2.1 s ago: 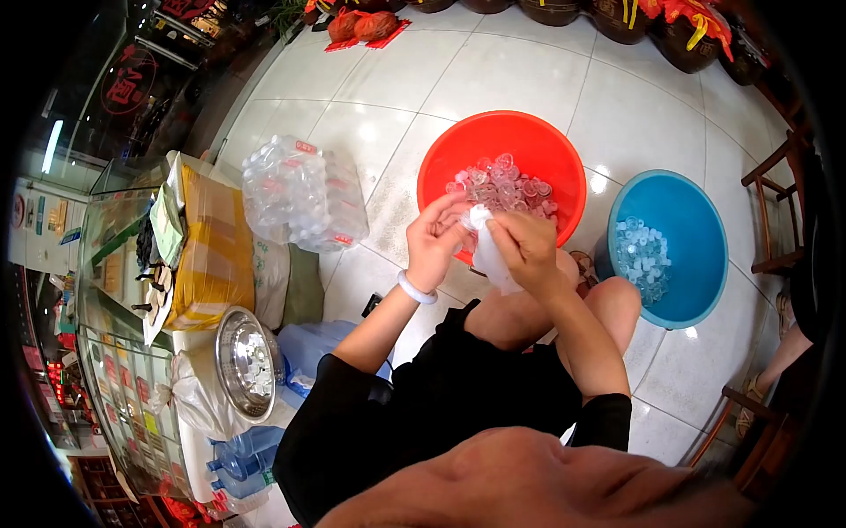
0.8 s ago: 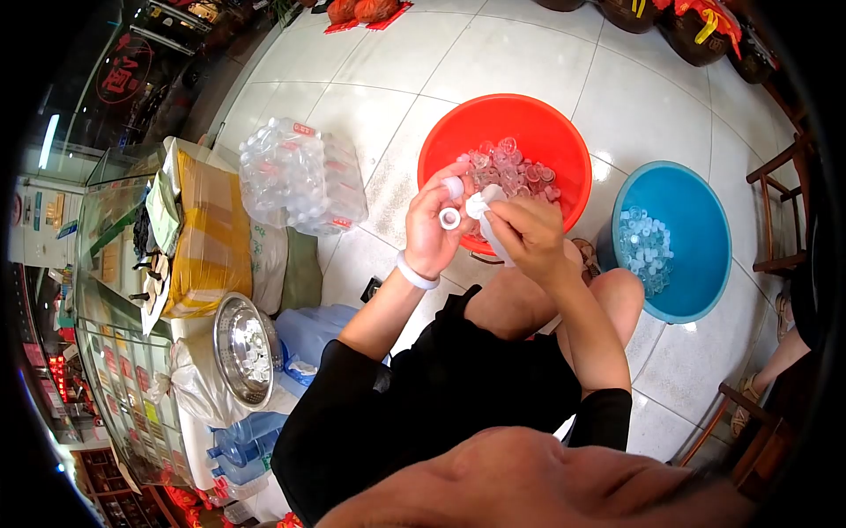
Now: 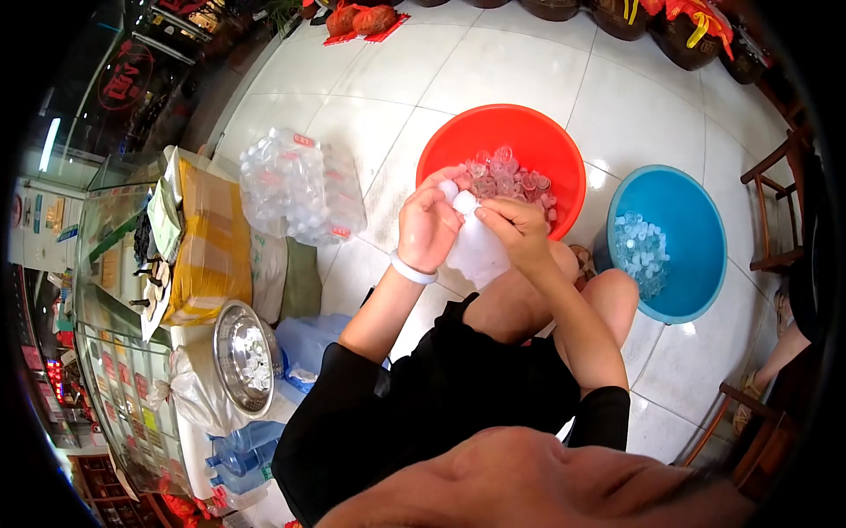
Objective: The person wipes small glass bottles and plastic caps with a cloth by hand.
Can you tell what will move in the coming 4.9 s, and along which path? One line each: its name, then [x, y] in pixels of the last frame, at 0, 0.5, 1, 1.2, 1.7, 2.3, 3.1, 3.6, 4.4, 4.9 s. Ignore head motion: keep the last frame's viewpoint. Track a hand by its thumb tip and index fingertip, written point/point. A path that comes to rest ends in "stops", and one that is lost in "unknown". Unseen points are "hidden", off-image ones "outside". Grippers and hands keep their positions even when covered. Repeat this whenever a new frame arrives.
white wiping cloth: [476, 246] [489, 233] [496, 245] [485, 260] [491, 232] [488, 231] [496, 233] [488, 230] [496, 228] [487, 216]
small white plastic cap: [448, 190] [470, 200] [469, 210] [467, 214] [468, 212] [464, 211] [455, 199] [467, 205] [477, 204] [477, 205]
left hand: [445, 192]/[458, 169] [466, 211]/[472, 189] [471, 221]/[472, 203] [476, 226]/[474, 209] [472, 221]/[473, 205] [470, 218]/[470, 202] [453, 206]/[458, 182] [468, 215]/[468, 189] [483, 215]/[487, 193] [484, 219]/[475, 195]
right hand: [483, 215]/[476, 211] [491, 207]/[484, 201] [494, 219]/[488, 213] [490, 221]/[479, 222] [492, 221]/[482, 217] [490, 216]/[481, 215] [501, 205]/[492, 202] [497, 209]/[489, 204] stops

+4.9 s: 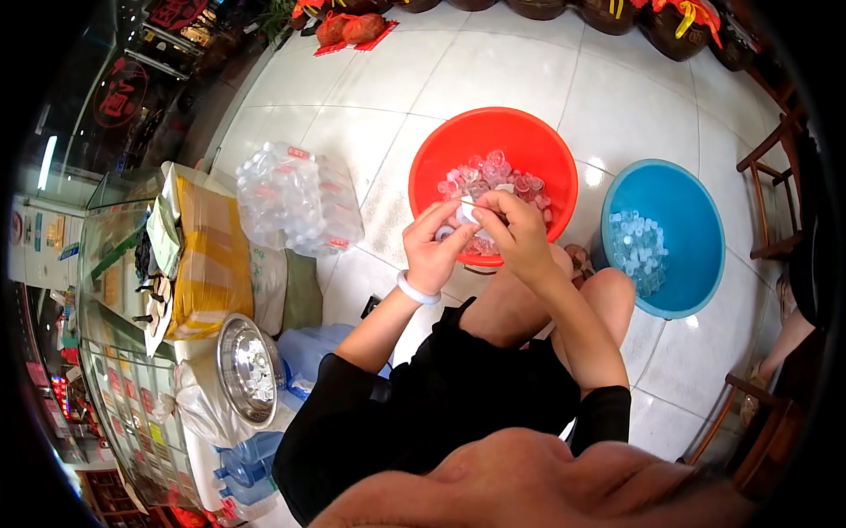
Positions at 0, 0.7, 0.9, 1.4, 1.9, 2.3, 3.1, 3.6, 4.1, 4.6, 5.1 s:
white wiping cloth: [475, 222] [480, 231] [494, 225] [488, 221] [486, 226] [480, 210] [463, 207] [496, 194] [495, 187] [492, 198] [479, 213]
small white plastic cap: [464, 211] [454, 204] [449, 203] [461, 204] [463, 205] [433, 191] [417, 181] [443, 184] [459, 190] [460, 194] [460, 202]
small white plastic cap: hidden hidden [439, 237] [450, 237] [448, 234] [425, 220] [409, 211] [429, 217] [445, 222] [450, 228] [448, 231]
left hand: [472, 226]/[462, 201] [458, 213]/[460, 194] [440, 209]/[458, 186] [442, 201]/[473, 199] [444, 199]/[473, 204] [414, 186]/[442, 191] [401, 175]/[422, 182] [423, 184]/[452, 173] [440, 186]/[465, 198] [447, 194]/[471, 194] [455, 208]/[462, 190]
right hand: [480, 212]/[482, 207] [485, 202]/[481, 199] [495, 193]/[488, 191] [488, 199]/[488, 198] [484, 200]/[478, 198] [509, 182]/[503, 173] [482, 202]/[486, 195] [495, 189]/[489, 183] [491, 192]/[487, 184] [485, 212]/[481, 201] [487, 213]/[484, 205]

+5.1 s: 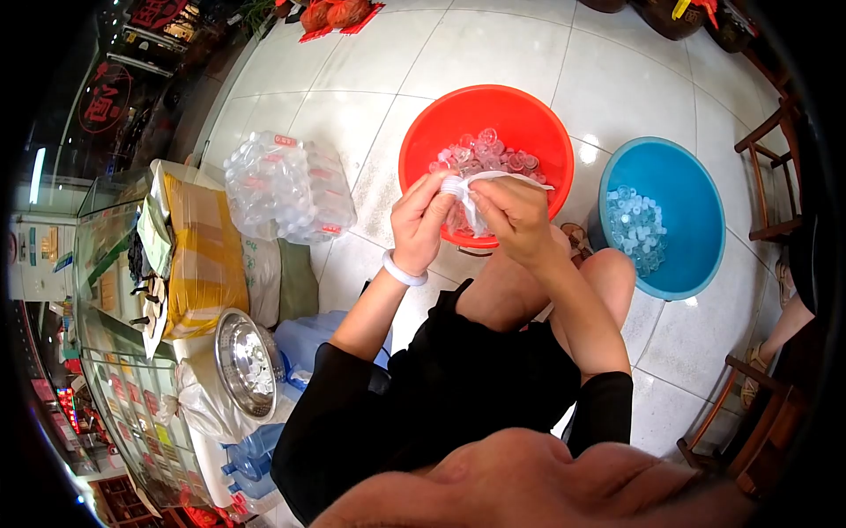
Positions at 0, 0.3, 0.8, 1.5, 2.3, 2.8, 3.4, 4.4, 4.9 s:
white wiping cloth: [471, 195] [470, 199] [477, 214] [472, 183] [471, 220] [479, 216] [484, 174] [486, 153] [495, 166]
small white plastic cap: [449, 185] [451, 190] [453, 196] [445, 181] [453, 194] [461, 192] [436, 181] [505, 189] [596, 251]
small white plastic cap: [438, 216] [437, 218] [435, 221] [436, 210] [432, 209] [430, 208] [426, 217] [482, 224] [582, 263]
left hand: [444, 191]/[452, 172] [446, 196]/[450, 177] [450, 198]/[462, 187] [430, 183]/[450, 167] [454, 206]/[457, 183] [465, 202]/[460, 181] [416, 173]/[453, 172] [487, 184]/[514, 182] [596, 231]/[612, 243]
right hand: [479, 195]/[475, 187] [480, 198]/[476, 190] [477, 194]/[470, 186] [489, 184]/[481, 173] [476, 200]/[471, 201] [482, 198]/[474, 196] [500, 156]/[493, 163] [500, 160]/[487, 159] [580, 253]/[569, 248]

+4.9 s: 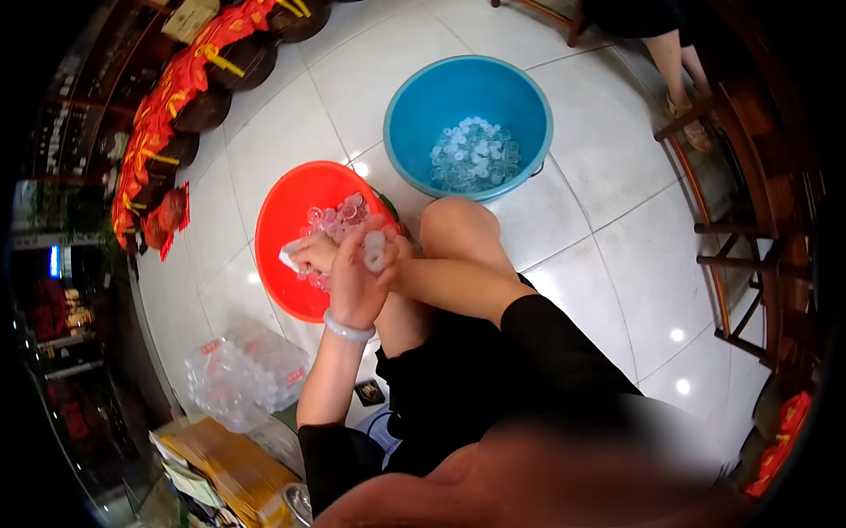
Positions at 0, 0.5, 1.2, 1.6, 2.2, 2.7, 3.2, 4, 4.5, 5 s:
white wiping cloth: [291, 256] [293, 261] [296, 273] [298, 272] [293, 281] [307, 291] [309, 287] [335, 281] [327, 290] [319, 312]
left hand: [358, 231]/[383, 222] [372, 196]/[396, 183] [329, 285]/[338, 253] [385, 246]/[370, 201] [365, 316]/[359, 304] [353, 359]/[355, 355] [392, 354]/[396, 352] [402, 340]/[407, 342] [396, 361]/[401, 362] [338, 348]/[341, 345]
right hand: [405, 238]/[398, 243] [468, 246]/[460, 247] [396, 231]/[391, 230] [437, 236]/[430, 234] [297, 262]/[294, 260] [299, 258]/[296, 261] [302, 267]/[301, 272] [332, 268]/[335, 274] [326, 279]/[322, 283] [317, 309]/[320, 308]

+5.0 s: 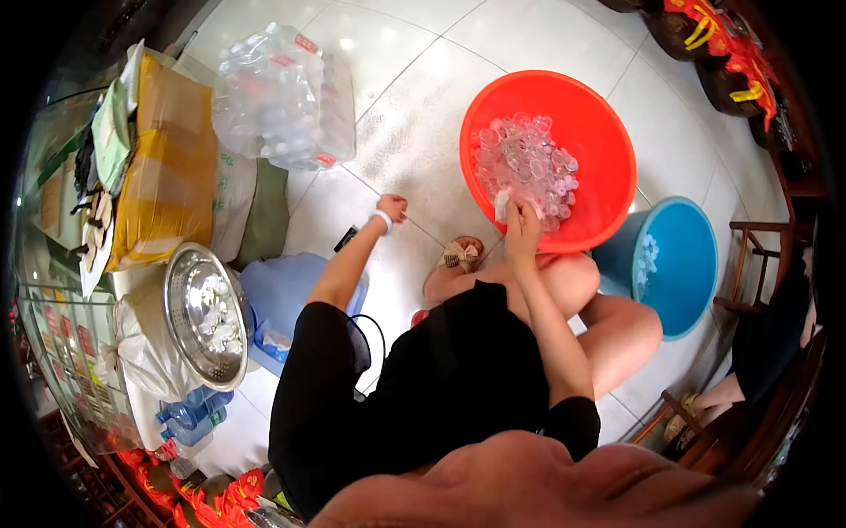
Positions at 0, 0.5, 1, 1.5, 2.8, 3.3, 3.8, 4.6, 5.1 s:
white wiping cloth: [504, 205] [514, 179] [516, 182] [519, 182] [517, 179] [524, 193] [621, 222] [612, 216] [607, 248]
small white plastic cap: hidden hidden hidden [370, 96] [446, 96] [496, 158] hidden hidden [605, 239]
left hand: [405, 203]/[408, 203] [378, 121]/[371, 105] [385, 102]/[369, 92] [376, 107]/[367, 105] [445, 88]/[447, 94] [490, 144]/[501, 159] [595, 202]/[607, 211] [613, 245]/[617, 242] [595, 223]/[612, 242]
right hand: [511, 205]/[508, 203] [490, 202]/[492, 192] [484, 204]/[489, 192] [488, 204]/[490, 191] [488, 197]/[489, 188] [521, 196]/[516, 194] [623, 230]/[625, 222] [626, 209]/[613, 207] [621, 242]/[616, 231]

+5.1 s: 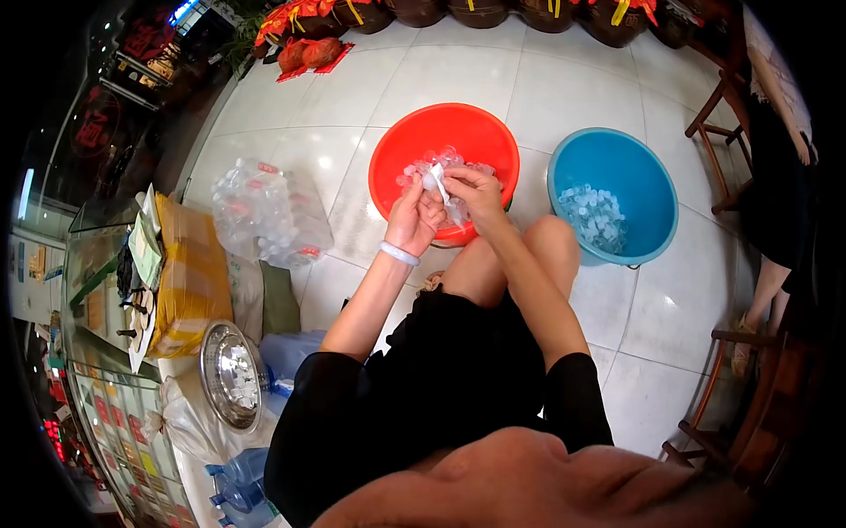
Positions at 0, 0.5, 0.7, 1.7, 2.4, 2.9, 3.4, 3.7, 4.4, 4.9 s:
left hand: [412, 177]/[434, 181] [423, 171]/[434, 175] [415, 168]/[427, 171] [427, 178]/[431, 162] [427, 181]/[423, 162] [418, 175]/[430, 160] [412, 175]/[424, 155] [410, 174]/[422, 155] [416, 173]/[426, 158] [419, 171]/[433, 159]

